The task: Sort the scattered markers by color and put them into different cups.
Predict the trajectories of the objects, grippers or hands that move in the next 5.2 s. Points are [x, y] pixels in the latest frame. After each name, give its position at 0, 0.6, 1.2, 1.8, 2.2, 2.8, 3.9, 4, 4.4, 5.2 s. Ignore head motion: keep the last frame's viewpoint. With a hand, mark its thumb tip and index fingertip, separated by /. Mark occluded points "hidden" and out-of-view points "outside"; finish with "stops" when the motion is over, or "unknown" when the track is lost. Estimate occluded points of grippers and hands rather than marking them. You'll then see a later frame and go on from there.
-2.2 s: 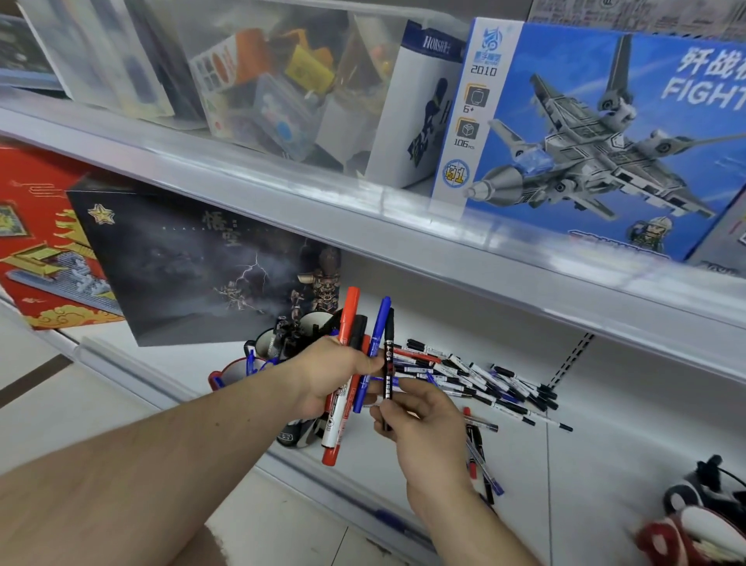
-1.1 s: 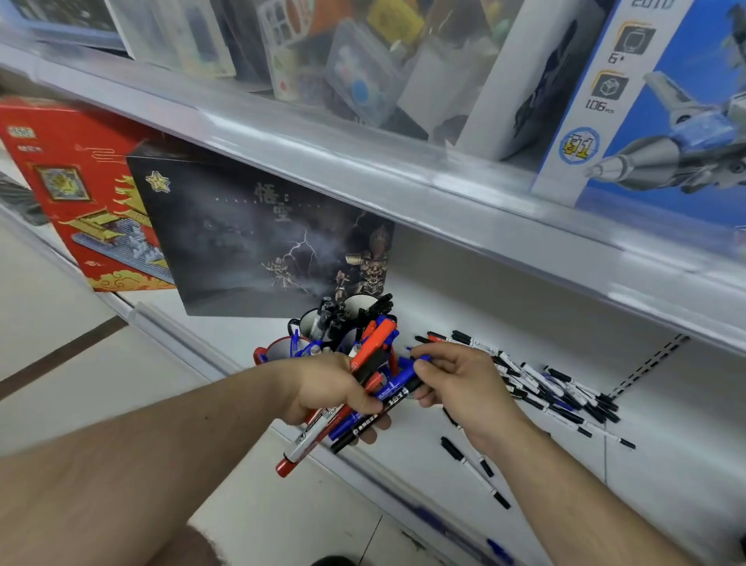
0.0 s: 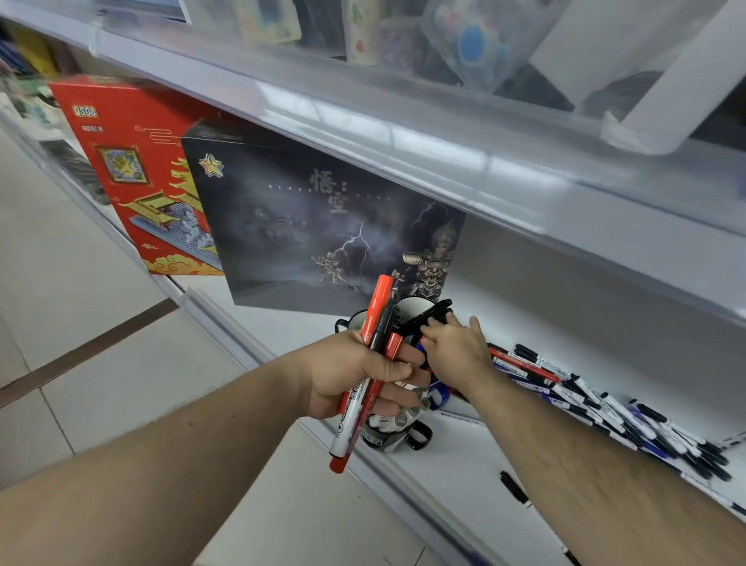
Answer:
thick red marker: [367, 333] [502, 374] outside outside outside outside outside outside hidden hidden
thick white marker with black cap: [359, 391] [469, 445] outside outside outside hidden hidden hidden hidden hidden
thick red marker: [366, 405] [472, 463] outside outside outside hidden hidden hidden hidden hidden
left hand: [406, 374]/[422, 363] [539, 454]/[552, 452] outside outside outside outside outside outside outside outside
right hand: [426, 338]/[415, 329] [513, 361]/[520, 393] outside outside unknown

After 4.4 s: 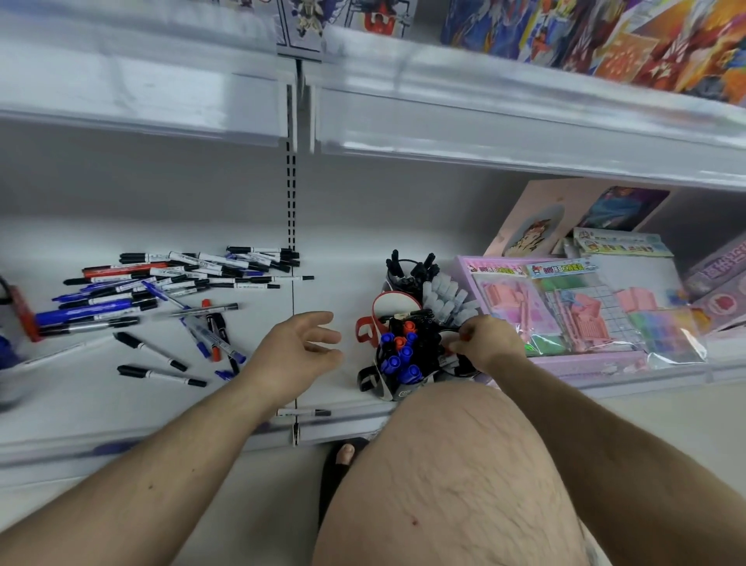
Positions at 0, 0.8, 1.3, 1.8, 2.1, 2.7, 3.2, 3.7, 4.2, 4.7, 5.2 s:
pair of blue click pens: hidden hidden [211, 381] [211, 381] [172, 409] [189, 401] [165, 341] [85, 364] [46, 400] [25, 410] [35, 400]
blue click pen: hidden hidden [125, 417] [125, 417] [125, 417] [114, 378] [106, 347] [0, 382] outside outside outside
slim blue marker: hidden hidden hidden hidden hidden hidden [161, 340] [81, 353] [51, 384] [18, 397] [22, 388]
thick all-white marker: hidden hidden [53, 353] [53, 353] [53, 353] [53, 353] [53, 353] [53, 353] [53, 353] [53, 353] [73, 356]
slim white marker with black caps: [297, 412] [297, 412] [297, 412] [297, 412] [256, 426] [232, 403] [211, 383] [238, 371] [164, 394] [135, 363] [143, 368]
slim white marker with black caps: [161, 376] [161, 376] [161, 376] [161, 376] [161, 376] [161, 376] [161, 376] [161, 376] [108, 390] [93, 410] [102, 400]
left hand: [339, 352]/[333, 314] [216, 360]/[216, 338] [130, 397]/[116, 400] [135, 428]/[127, 416] [163, 420]/[157, 409] [186, 396]/[189, 391] [160, 343]/[167, 365] [119, 327]/[112, 354] [89, 368]/[86, 383] [63, 382]/[58, 388] [73, 350]/[74, 378]
right hand: [448, 342]/[461, 344] [278, 367]/[297, 359] [254, 393]/[298, 385] [215, 408]/[242, 407] [202, 409]/[227, 409] [189, 421]/[219, 424] [172, 363]/[186, 374] [207, 349]/[189, 351] [139, 370]/[140, 370] [108, 367]/[103, 349] [89, 377]/[104, 381]

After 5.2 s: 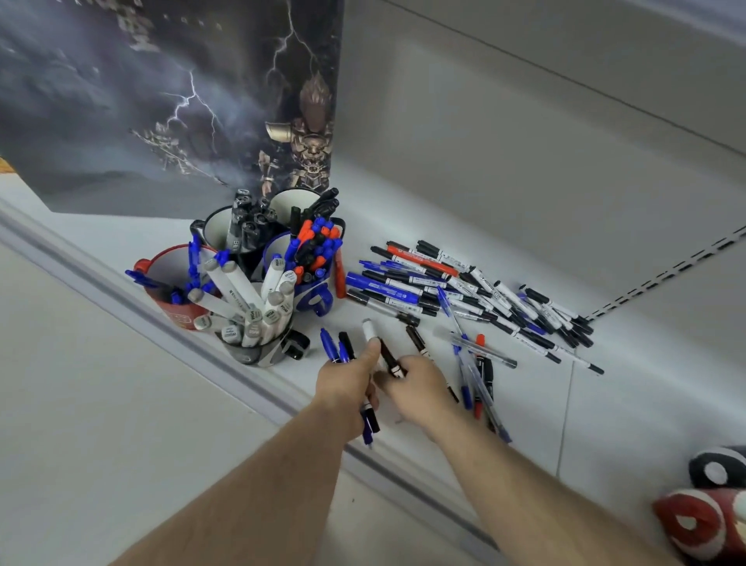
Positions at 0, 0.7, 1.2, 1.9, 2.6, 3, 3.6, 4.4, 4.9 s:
pair of blue click pens: [347, 383] [364, 377] [369, 388] [522, 439] outside outside outside [730, 481] outside
slim blue marker: [332, 354] [354, 361] [359, 365] [496, 418] [648, 510] [744, 546] [702, 477] [689, 450] outside
thick all-white marker: [375, 344] [385, 403] [389, 403] [524, 480] outside outside outside [739, 522] outside
slim white marker with black caps: [359, 382] [375, 374] [381, 381] hidden hidden hidden hidden hidden hidden
slim red and black marker: [479, 376] [476, 352] [448, 382] [564, 440] [732, 528] outside outside outside outside
slim black marker: [490, 394] [486, 354] [462, 416] [539, 486] outside outside [732, 553] [710, 524] outside
clear pen with purple end: [487, 403] hidden hidden [556, 504] outside outside outside hidden hidden
left hand: [380, 340]/[369, 368] [398, 377]/[386, 374] [401, 376]/[391, 378] [551, 402]/[564, 438] outside outside outside outside outside
right hand: [376, 371]/[383, 380] [424, 352]/[485, 367] [441, 391]/[458, 380] [531, 430]/[524, 423] outside/[658, 488] outside outside outside outside

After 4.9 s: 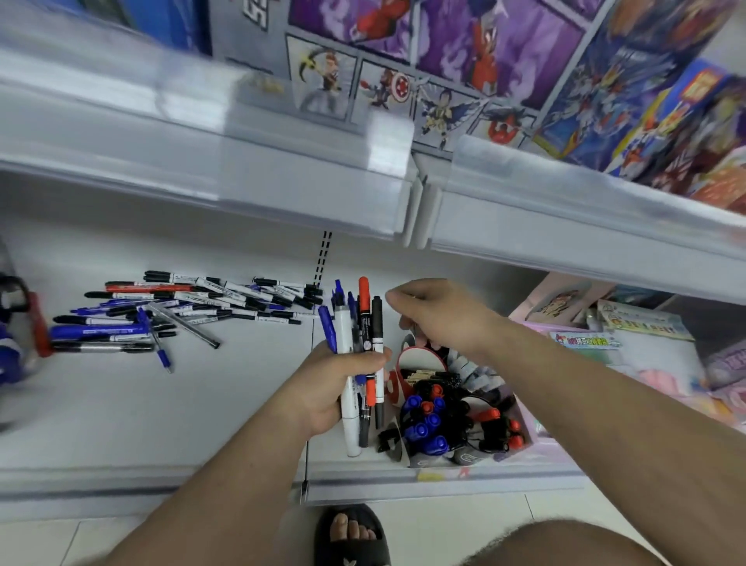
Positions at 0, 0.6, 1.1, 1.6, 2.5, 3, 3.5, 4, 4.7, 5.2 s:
pair of blue click pens: [349, 333] [318, 332] [312, 330] [310, 319] [362, 341] [384, 354] [377, 350] [227, 333] outside outside
slim blue marker: [331, 338] [301, 339] [293, 332] [287, 329] [340, 353] [359, 355] [351, 357] [196, 342] outside outside
thick all-white marker: [347, 380] [324, 381] [313, 373] [305, 371] [348, 410] [366, 413] [359, 412] [223, 399] outside outside
slim red and black marker: [367, 341] [341, 338] [330, 334] [323, 334] [389, 368] [408, 391] [431, 363] [369, 315] [40, 273] outside
slim black marker: [365, 397] [347, 381] [334, 370] [327, 367] [377, 414] [390, 421] [411, 383] [356, 312] [13, 285] outside
left hand: [385, 361]/[390, 348] [362, 355]/[362, 337] [345, 348]/[348, 332] [338, 354]/[346, 332] [392, 406]/[406, 387] [410, 396]/[421, 385] [399, 395]/[406, 385] [270, 369]/[266, 359] outside outside
right hand: [387, 292]/[386, 305] [480, 270]/[472, 283] [460, 309]/[459, 307] [438, 316]/[435, 319] [399, 333]/[385, 317] [408, 353]/[405, 329] [438, 332]/[432, 319] [395, 286]/[394, 280] [80, 242]/[63, 225] outside

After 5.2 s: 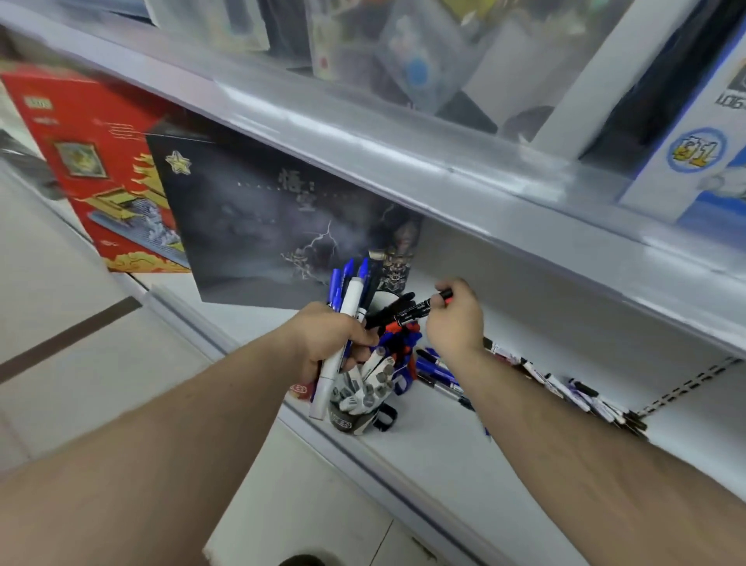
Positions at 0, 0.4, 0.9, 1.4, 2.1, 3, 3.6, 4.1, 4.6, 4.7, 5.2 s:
pair of blue click pens: [352, 298] [356, 292] [388, 295] [425, 335] [400, 320] hidden hidden hidden hidden hidden hidden
blue click pen: hidden hidden hidden hidden hidden [261, 347] [305, 378] [359, 328] [365, 308] [342, 313] hidden
slim blue marker: [333, 298] [334, 296] [359, 301] [386, 325] [266, 289] [264, 283] [324, 291] [317, 284] [242, 320] [231, 324] [250, 324]
thick all-white marker: [337, 348] [334, 350] [348, 353] [358, 376] [269, 337] [273, 338] [325, 365] [330, 329] [273, 330] [262, 334] [277, 338]
slim white marker with black caps: hidden hidden hidden hidden [283, 272] [276, 270] [333, 265] [327, 271] [243, 285] [235, 287] [260, 288]
left hand: [374, 344]/[368, 340] [368, 345]/[373, 338] [381, 366]/[393, 343] [391, 394]/[408, 382] [312, 305]/[311, 303] [313, 305]/[298, 300] [351, 362]/[367, 335] [351, 283]/[367, 293] [270, 296]/[288, 292] [260, 298]/[275, 293] [285, 302]/[299, 303]
right hand: [443, 298]/[434, 288] [376, 328]/[379, 324] [427, 259]/[401, 267] [447, 289]/[440, 297] [438, 320]/[429, 315] [305, 335]/[307, 335] [324, 301]/[331, 298] [400, 293]/[399, 286] [404, 298]/[400, 293] [371, 300]/[364, 297] [326, 341]/[322, 338]

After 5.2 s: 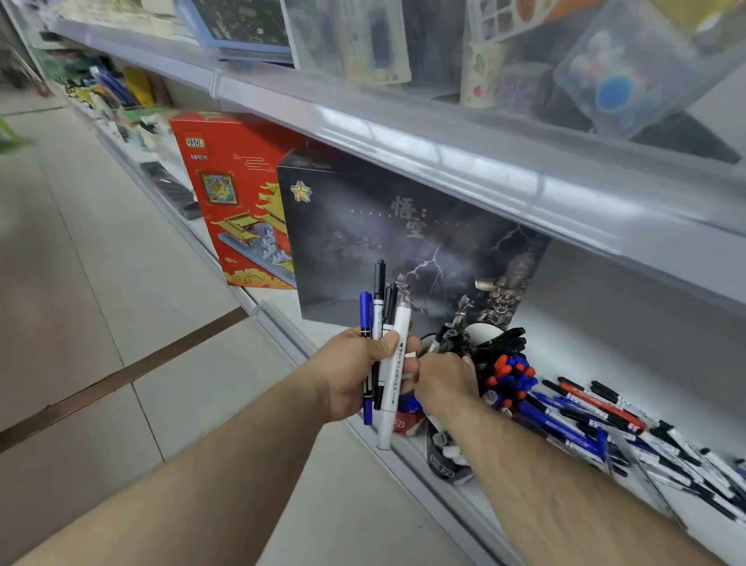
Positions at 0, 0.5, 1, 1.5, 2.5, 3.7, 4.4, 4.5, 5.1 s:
slim blue marker: [366, 357] [388, 362] [416, 351] [429, 360] [521, 360] hidden hidden hidden hidden
thick all-white marker: [393, 376] [417, 385] [533, 392] [491, 413] hidden hidden hidden hidden hidden
slim white marker with black caps: [378, 321] [405, 328] [440, 327] [449, 325] [523, 337] [437, 355] [474, 371] [503, 383] outside
left hand: [402, 338]/[417, 340] [427, 348]/[442, 353] [460, 346]/[470, 340] [464, 339]/[481, 339] [516, 396]/[536, 392] [445, 368]/[455, 355] [482, 386]/[500, 376] [511, 401]/[531, 395] outside
right hand: [428, 376]/[422, 371] [469, 328]/[456, 342] [581, 360]/[590, 353] [511, 395]/[511, 385] [502, 351]/[532, 344] [499, 362]/[496, 369] [545, 323]/[524, 324] [565, 332]/[550, 322] outside

